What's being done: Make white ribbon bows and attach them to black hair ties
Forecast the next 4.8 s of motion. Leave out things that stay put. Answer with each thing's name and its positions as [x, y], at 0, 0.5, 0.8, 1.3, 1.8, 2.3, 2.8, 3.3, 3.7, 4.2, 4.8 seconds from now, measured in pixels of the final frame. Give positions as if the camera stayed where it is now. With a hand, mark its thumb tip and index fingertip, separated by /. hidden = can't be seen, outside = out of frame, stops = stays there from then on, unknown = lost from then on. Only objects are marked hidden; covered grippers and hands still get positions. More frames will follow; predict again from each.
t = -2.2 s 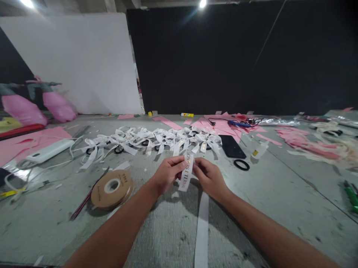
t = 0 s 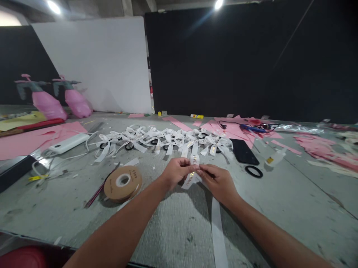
white ribbon with gold lettering: [194, 168] [195, 166] [195, 168] [198, 170] [197, 169] [193, 167] [200, 176] [200, 185] [201, 175] [199, 169] [199, 168]
left hand: [200, 165]/[192, 170] [202, 168]/[198, 161] [202, 171]/[199, 167] [204, 172]/[199, 169] [202, 165]/[195, 168] [194, 159]/[189, 164] [203, 192]/[203, 189] [199, 192]/[198, 193] [200, 181]/[197, 184] [202, 171]/[196, 178] [201, 169]/[194, 175]
right hand: [198, 170]/[195, 171] [202, 166]/[201, 170] [201, 168]/[197, 173] [201, 166]/[200, 174] [196, 171]/[197, 163] [200, 169]/[196, 162] [207, 176]/[201, 152] [199, 177]/[192, 166] [201, 170]/[198, 167] [201, 168]/[198, 169] [202, 165]/[199, 168]

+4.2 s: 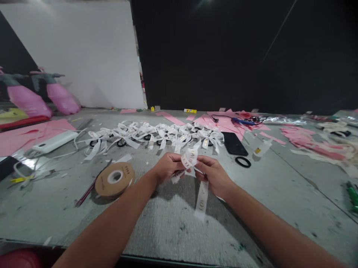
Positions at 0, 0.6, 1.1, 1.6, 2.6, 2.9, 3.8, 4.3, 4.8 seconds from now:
left hand: [193, 164]/[188, 170] [192, 162]/[187, 168] [194, 165]/[187, 166] [195, 165]/[188, 167] [195, 163]/[194, 162] [195, 164]/[191, 168] [192, 164]/[186, 169] stops
right hand: [192, 161]/[189, 162] [193, 158]/[191, 161] [193, 160]/[190, 157] [193, 160]/[193, 165] [193, 159]/[193, 162] [193, 158]/[192, 163] [196, 159]/[197, 158] [194, 159]/[192, 156] [204, 158]/[209, 158]

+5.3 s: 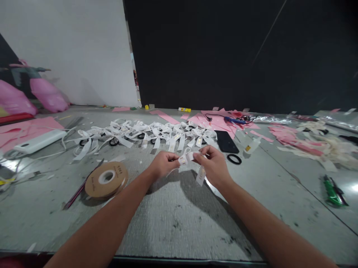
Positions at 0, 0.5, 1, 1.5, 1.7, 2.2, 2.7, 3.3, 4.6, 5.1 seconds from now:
left hand: [183, 162]/[181, 166] [185, 163]/[183, 167] [180, 159]/[181, 160] [182, 161]/[182, 163] [183, 163]/[183, 166] [182, 162]/[183, 165] [183, 159]/[182, 157] [184, 159]/[180, 159] [175, 147]/[174, 151] [180, 150]/[179, 158]
right hand: [193, 153]/[202, 156] [191, 156]/[194, 154] [191, 158]/[190, 160] [189, 158]/[186, 159] [189, 158]/[188, 159] [183, 161]/[183, 161] [186, 159]/[188, 157] [188, 156]/[189, 159] [195, 151]/[193, 156] [194, 151]/[194, 156]

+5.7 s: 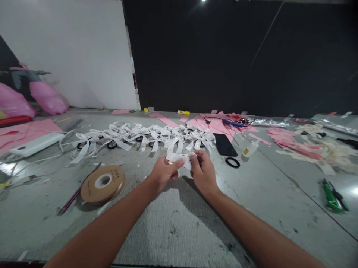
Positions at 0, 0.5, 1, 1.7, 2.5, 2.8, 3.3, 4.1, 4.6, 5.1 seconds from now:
left hand: [186, 160]/[181, 162] [183, 159]/[179, 162] [181, 156]/[181, 164] [184, 158]/[181, 166] [172, 147]/[175, 154] [182, 153]/[182, 156] [180, 153]/[175, 157] [186, 164]/[183, 166] [180, 154]/[177, 161] [170, 147]/[169, 156]
right hand: [192, 155]/[192, 155] [183, 159]/[181, 161] [184, 159]/[186, 163] [184, 158]/[187, 165] [191, 154]/[191, 156] [190, 155]/[191, 157] [187, 160]/[189, 153] [187, 157]/[189, 155] [189, 155]/[184, 160] [189, 155]/[191, 171]

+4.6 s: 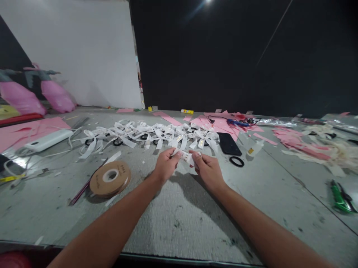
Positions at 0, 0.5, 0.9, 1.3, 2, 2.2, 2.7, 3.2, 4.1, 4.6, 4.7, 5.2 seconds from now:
left hand: [184, 151]/[182, 158] [175, 145]/[173, 153] [187, 154]/[183, 153] [183, 151]/[178, 152] [191, 162]/[187, 154] [184, 153]/[183, 159] [186, 162]/[183, 160] [187, 157]/[186, 160] [173, 146]/[174, 153] [175, 142]/[176, 150] [181, 145]/[179, 148] [186, 150]/[187, 154]
right hand: [193, 152]/[188, 157] [194, 152]/[195, 168] [189, 155]/[190, 150] [187, 159]/[190, 152] [187, 157]/[185, 156] [188, 155]/[188, 154] [191, 154]/[191, 157] [192, 155]/[190, 159] [195, 153]/[197, 159] [192, 154]/[194, 155] [189, 155]/[189, 153] [191, 154]/[187, 151]

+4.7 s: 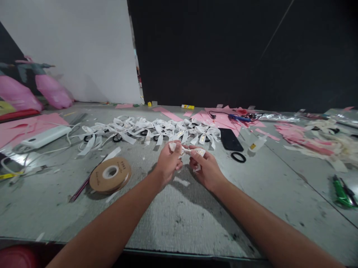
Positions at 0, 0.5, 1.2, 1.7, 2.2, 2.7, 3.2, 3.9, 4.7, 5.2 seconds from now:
white ribbon with gold lettering: [186, 150] [186, 150] [187, 148] [184, 150] [184, 150] [190, 153] [199, 150] [189, 149] [187, 150] [187, 153]
left hand: [182, 140]/[180, 144] [187, 146]/[188, 150] [185, 146]/[184, 153] [187, 148]/[184, 152] [188, 150]/[182, 157] [190, 151]/[187, 165] [190, 157]/[188, 168] [185, 146]/[186, 148] [180, 141]/[179, 153] [191, 147]/[193, 149]
right hand: [191, 151]/[191, 149] [193, 150]/[188, 147] [196, 149]/[193, 144] [189, 155]/[195, 144] [190, 155]/[189, 149] [190, 152]/[190, 151] [199, 145]/[200, 149] [197, 147]/[199, 162] [195, 149]/[197, 166] [189, 153]/[189, 153]

